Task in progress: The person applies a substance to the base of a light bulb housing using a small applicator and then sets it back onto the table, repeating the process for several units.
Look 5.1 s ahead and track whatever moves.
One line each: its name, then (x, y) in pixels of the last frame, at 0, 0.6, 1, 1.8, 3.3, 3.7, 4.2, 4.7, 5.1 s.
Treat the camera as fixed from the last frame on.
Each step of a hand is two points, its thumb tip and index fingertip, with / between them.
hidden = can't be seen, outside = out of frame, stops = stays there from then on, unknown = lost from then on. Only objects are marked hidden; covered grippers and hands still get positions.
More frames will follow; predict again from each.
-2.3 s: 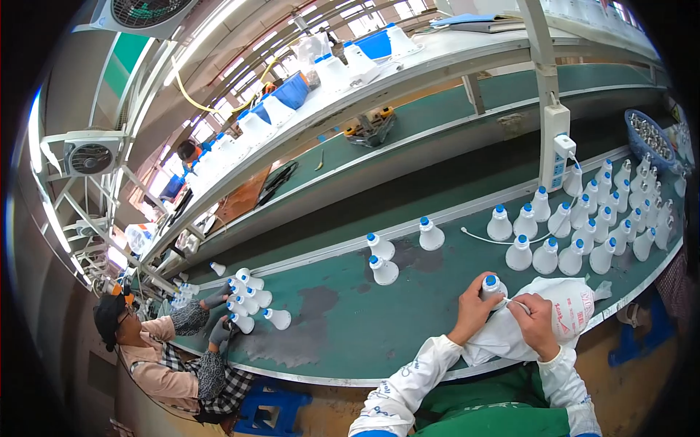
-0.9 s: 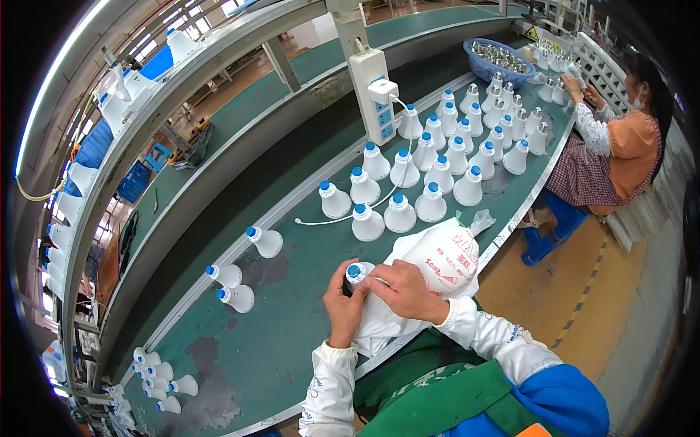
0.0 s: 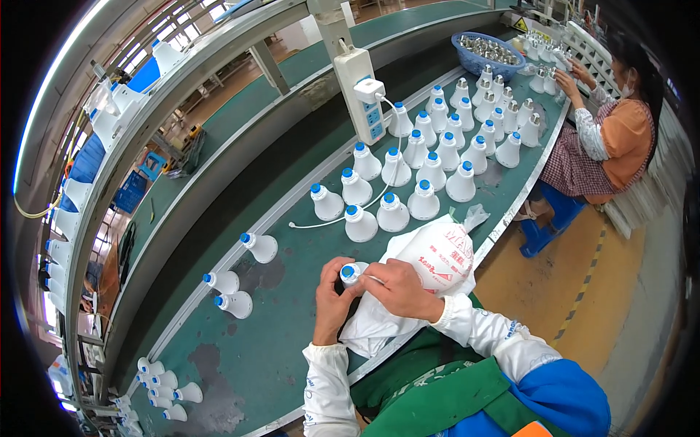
white bulb housing with blue cap: (353, 274) (353, 274) (353, 274) (355, 276) (352, 274) (302, 231) (305, 192) stops
white bulb housing with blue cap: (260, 247) (260, 247) (260, 247) (260, 247) (260, 247) (260, 247) (260, 247) (258, 253) (277, 239)
small flat applicator: (372, 279) (372, 279) (371, 279) (373, 279) (371, 280) (363, 282) (367, 280) (358, 286) (363, 282)
left hand: (365, 287)/(349, 263) (361, 286)/(344, 263) (362, 289)/(344, 262) (362, 291)/(348, 263) (356, 284)/(343, 265) (301, 234)/(284, 223) (307, 215)/(284, 196) (260, 257)/(245, 249) (289, 241)/(262, 232)
right hand: (365, 281)/(368, 280) (361, 282)/(370, 283) (361, 282)/(369, 283) (362, 280)/(371, 281) (359, 283)/(365, 282) (362, 286)/(370, 287) (366, 286)/(374, 286) (353, 292)/(355, 290) (361, 287)/(365, 284)

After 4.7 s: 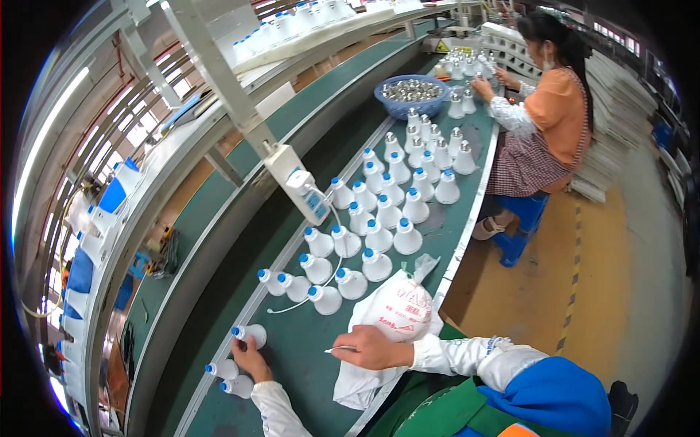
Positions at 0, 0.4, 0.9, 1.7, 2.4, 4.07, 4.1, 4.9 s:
white bulb housing with blue cap: (250, 335) (262, 322) (326, 350) (333, 349) stops
small flat applicator: (338, 350) (342, 345) (346, 344) stops
left hand: (253, 338)/(239, 333) (275, 320)/(249, 316) (335, 349)/(320, 339) (350, 350)/(334, 339) (351, 354)/(330, 339) stops

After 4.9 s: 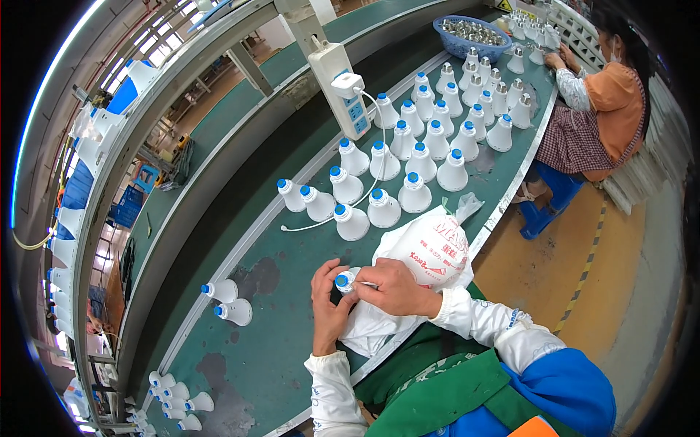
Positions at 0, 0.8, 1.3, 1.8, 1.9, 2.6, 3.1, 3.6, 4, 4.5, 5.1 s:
white bulb housing with blue cap: (348, 282) (323, 298) (290, 322) (297, 329) (298, 326) (276, 306) (272, 298) (268, 306) (278, 310) (278, 314) (260, 321)
left hand: (361, 297)/(344, 267) (327, 295)/(315, 284) (308, 323)/(277, 314) (309, 329)/(281, 318) (311, 330)/(281, 315) (279, 308)/(254, 296) (281, 295)/(265, 282) (279, 304)/(263, 290) (281, 307)/(267, 293) (280, 313)/(265, 298) (263, 321)/(249, 308)
right hand: (358, 289)/(362, 288) (366, 300)/(366, 294) stops

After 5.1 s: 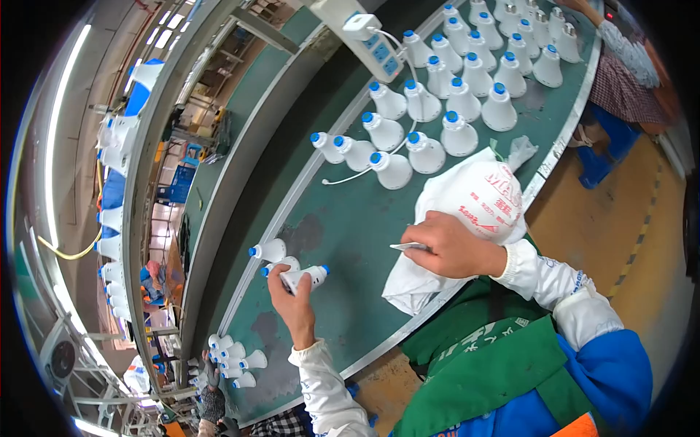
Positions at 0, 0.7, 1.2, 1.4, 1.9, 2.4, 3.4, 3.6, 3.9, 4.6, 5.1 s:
white bulb housing with blue cap: (306, 279) (319, 300) (311, 289) (288, 284) (311, 293) (323, 308) (285, 287) (323, 304) (320, 316) (275, 303) (308, 316)
left hand: (309, 279)/(295, 267) (299, 298)/(306, 284) (320, 291)/(301, 277) (308, 287)/(289, 276) (313, 294)/(298, 276) (307, 300)/(326, 287) (304, 294)/(287, 278) (318, 302)/(308, 286) (302, 308)/(320, 294) (294, 302)/(278, 294) (291, 312)/(306, 297)

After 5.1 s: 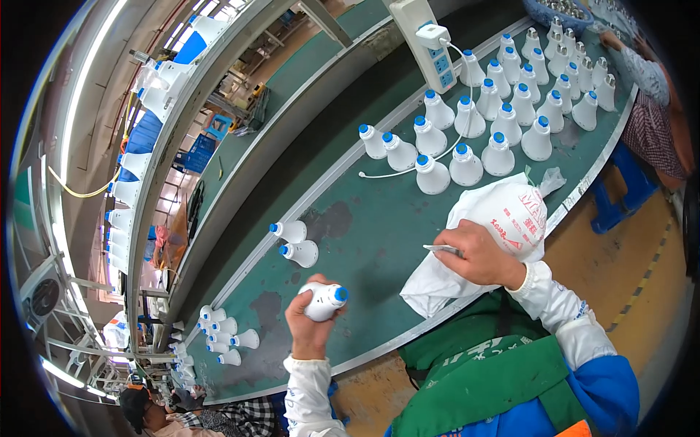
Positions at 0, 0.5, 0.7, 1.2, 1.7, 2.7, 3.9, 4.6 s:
white bulb housing with blue cap: (324, 300) (353, 273) (359, 242) (392, 188) stops
white bulb housing with blue cap: (301, 252) (301, 252) (301, 252) (301, 252) (302, 254) (412, 242) stops
small flat applicator: (441, 248) (443, 247) (440, 249) (443, 247) (438, 251) (440, 251) (442, 264) (440, 263)
white cloth rag: (431, 286) (431, 286) (431, 286) (431, 286) (431, 286) (431, 286) (450, 274) (454, 277)
left hand: (305, 294)/(323, 282) (336, 274)/(358, 259) (359, 244)/(357, 229) (390, 210)/(360, 190) (304, 252)/(283, 247) (421, 249)/(395, 226) (436, 270)/(435, 274) (442, 267)/(438, 268)
right hand: (439, 256)/(442, 252) (441, 256)/(442, 251) (440, 258)/(440, 253) (439, 256)/(440, 252) (433, 258)/(439, 256) (448, 270)/(430, 244) (478, 261)/(475, 252) (457, 278)/(462, 264)

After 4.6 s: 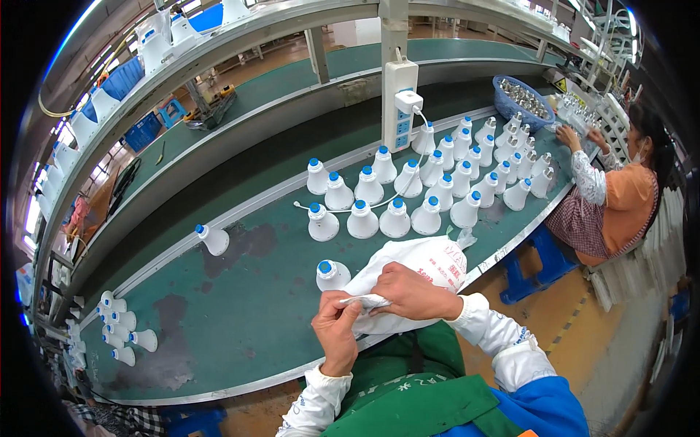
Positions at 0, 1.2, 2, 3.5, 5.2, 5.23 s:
small flat applicator: (357, 299) (361, 294) (353, 293) (350, 284) (344, 282) (344, 282)
white cloth rag: (372, 311) (372, 313) (354, 313) (351, 314) stops
left hand: (359, 303)/(355, 303) (377, 298)/(367, 285) (341, 288)/(325, 267) (347, 291)/(328, 273) (338, 288)/(329, 265) (337, 288)/(329, 264)
right hand: (371, 316)/(377, 304) (373, 320)/(369, 300) (361, 305)/(362, 296) (351, 290)/(356, 289) (343, 291)/(349, 290) (343, 291)/(350, 289)

